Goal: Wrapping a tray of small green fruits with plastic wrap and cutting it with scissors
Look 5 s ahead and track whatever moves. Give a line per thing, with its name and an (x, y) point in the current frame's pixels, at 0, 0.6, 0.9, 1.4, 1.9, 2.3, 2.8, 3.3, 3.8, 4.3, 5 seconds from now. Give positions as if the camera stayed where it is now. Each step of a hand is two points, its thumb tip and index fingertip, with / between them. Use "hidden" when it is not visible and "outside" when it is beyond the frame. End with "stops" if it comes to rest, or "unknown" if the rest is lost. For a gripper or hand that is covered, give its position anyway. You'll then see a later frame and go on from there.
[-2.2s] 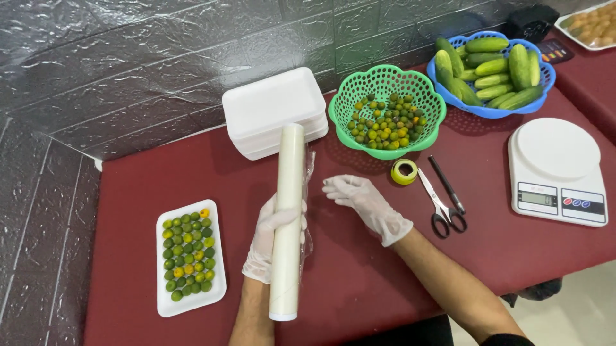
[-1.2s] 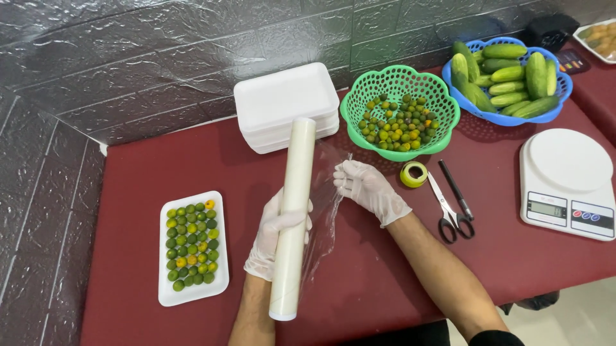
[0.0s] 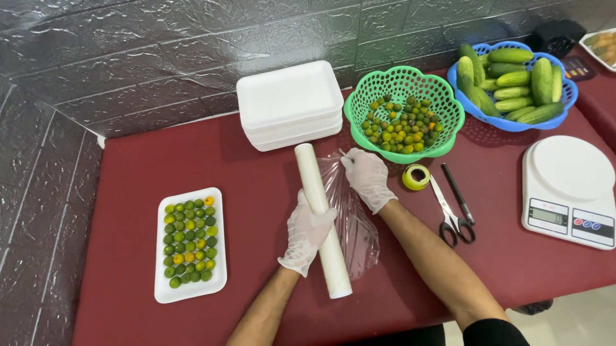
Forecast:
roll of plastic wrap: (322, 218) (319, 216) (320, 217) (319, 217) (317, 218) (315, 217) (315, 217) (308, 219) (302, 221) (297, 223) (280, 227)
left hand: (336, 211)/(307, 189) (329, 209)/(301, 190) (329, 212)/(299, 191) (329, 211)/(297, 192) (328, 212)/(293, 192) (326, 212)/(291, 191) (327, 210)/(291, 187) (318, 214)/(321, 188) (318, 225)/(307, 194) (317, 229)/(310, 201) (304, 236)/(288, 209)
right hand: (343, 161)/(348, 160) (339, 156)/(347, 158) (343, 154)/(348, 155) (343, 173)/(348, 161) (359, 199)/(352, 185) (351, 193)/(348, 177) (328, 206)/(331, 177) stops

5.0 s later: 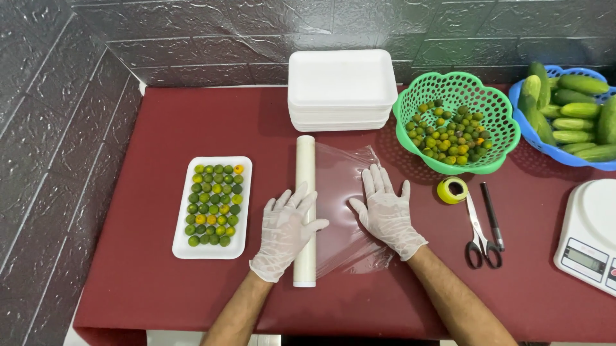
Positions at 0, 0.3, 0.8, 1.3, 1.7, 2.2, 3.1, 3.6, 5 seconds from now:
roll of plastic wrap: (305, 210) (296, 209) (284, 210) (273, 210) (266, 210) (260, 209) stops
left hand: (327, 224)/(315, 194) (304, 217)/(314, 191) (300, 215)/(286, 194) (287, 214)/(274, 196) (283, 216)/(277, 194) (265, 214)/(259, 194) (269, 216)/(268, 194) (192, 206)/(184, 181) (163, 215)/(173, 212)
right hand: (352, 202)/(365, 172) (352, 202)/(365, 172) (352, 202)/(365, 173) (351, 202)/(364, 172) (351, 202)/(365, 172) (350, 202)/(364, 172) (350, 177)/(361, 151) (328, 176)/(328, 161) (209, 208)/(227, 190)

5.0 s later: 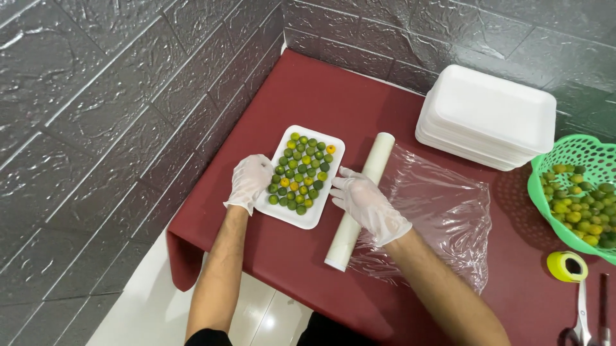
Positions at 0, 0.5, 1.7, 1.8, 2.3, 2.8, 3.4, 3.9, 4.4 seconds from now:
white foam tray of small green fruits: (299, 176) (302, 171) (440, 218) (443, 220) (444, 225) stops
left hand: (267, 167)/(273, 167) (267, 165)/(273, 164) (408, 206)/(398, 208) (409, 209)/(400, 210) (413, 214)/(400, 213) (413, 216)/(397, 216) (411, 217)/(396, 217) (409, 224)/(389, 221) (404, 216)/(389, 215)
right hand: (332, 179)/(341, 169) (342, 175)/(349, 164) (515, 234)/(498, 220) (517, 235)/(500, 222) (516, 237)/(499, 227) (517, 240)/(502, 230) (515, 240)/(498, 230) stops

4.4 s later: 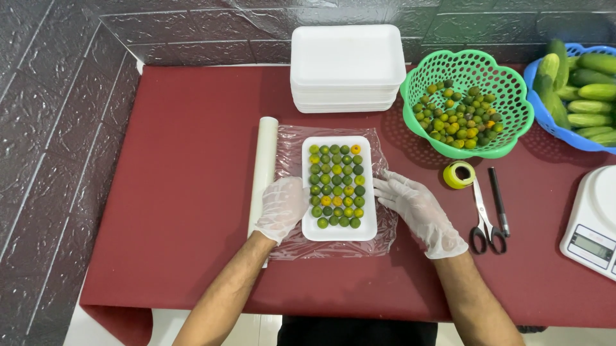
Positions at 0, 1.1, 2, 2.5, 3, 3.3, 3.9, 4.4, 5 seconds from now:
roll of plastic wrap: (262, 190) (267, 187) (314, 188) (324, 186) (324, 186) (331, 186) (346, 186) (361, 184) (377, 185)
white foam tray of small green fruits: (338, 187) (336, 190) (336, 190) (336, 190) (333, 190) (332, 189) (318, 190) stops
left hand: (310, 189)/(300, 193) (283, 197)/(262, 197) (322, 214)/(294, 178) (299, 190)/(307, 188) (298, 185)/(300, 191) (299, 184)/(298, 191) (287, 185)/(284, 192) stops
right hand: (388, 178)/(385, 171) (356, 190)/(350, 175) (309, 188)/(327, 161) (309, 190)/(332, 157) (313, 187)/(334, 158) (319, 184)/(336, 154) (332, 192)/(340, 154) (340, 190)/(348, 151) (354, 186)/(356, 158)

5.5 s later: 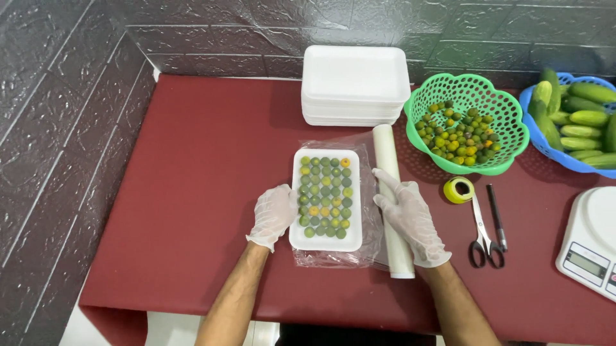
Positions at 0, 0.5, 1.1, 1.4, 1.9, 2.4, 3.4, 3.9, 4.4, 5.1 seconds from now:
right hand: (374, 200)/(375, 173) (373, 202)/(374, 180) (371, 178)/(377, 181) (374, 171)/(370, 164) (372, 170)/(368, 166) (366, 187)/(369, 168) (364, 205)/(362, 175) (366, 223)/(367, 179) (371, 245)/(369, 180) (371, 254)/(369, 188)

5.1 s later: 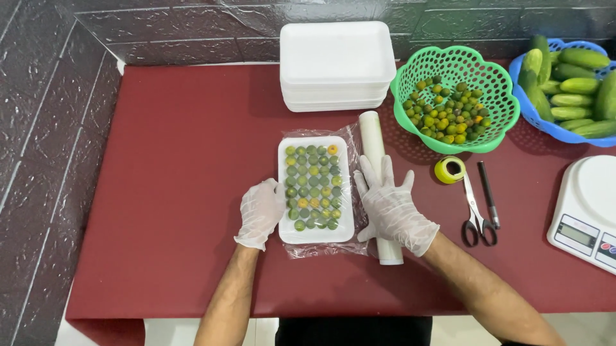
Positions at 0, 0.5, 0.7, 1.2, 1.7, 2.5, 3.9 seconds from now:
black-handled scissors: (474, 213) (474, 213) (474, 213) (474, 213) (474, 213) (476, 226) (416, 279)
left hand: (278, 185)/(277, 197) (281, 189)/(280, 200) (284, 193)/(283, 205) (281, 193)/(278, 202) (368, 200)/(383, 175) (382, 219)/(383, 177) (387, 240)/(387, 183)
right hand: (363, 243)/(358, 175) (375, 202)/(397, 157) (378, 197)/(400, 153) (374, 192)/(384, 164) (397, 208)/(411, 180) (472, 244)/(486, 214) (418, 307)/(410, 275)

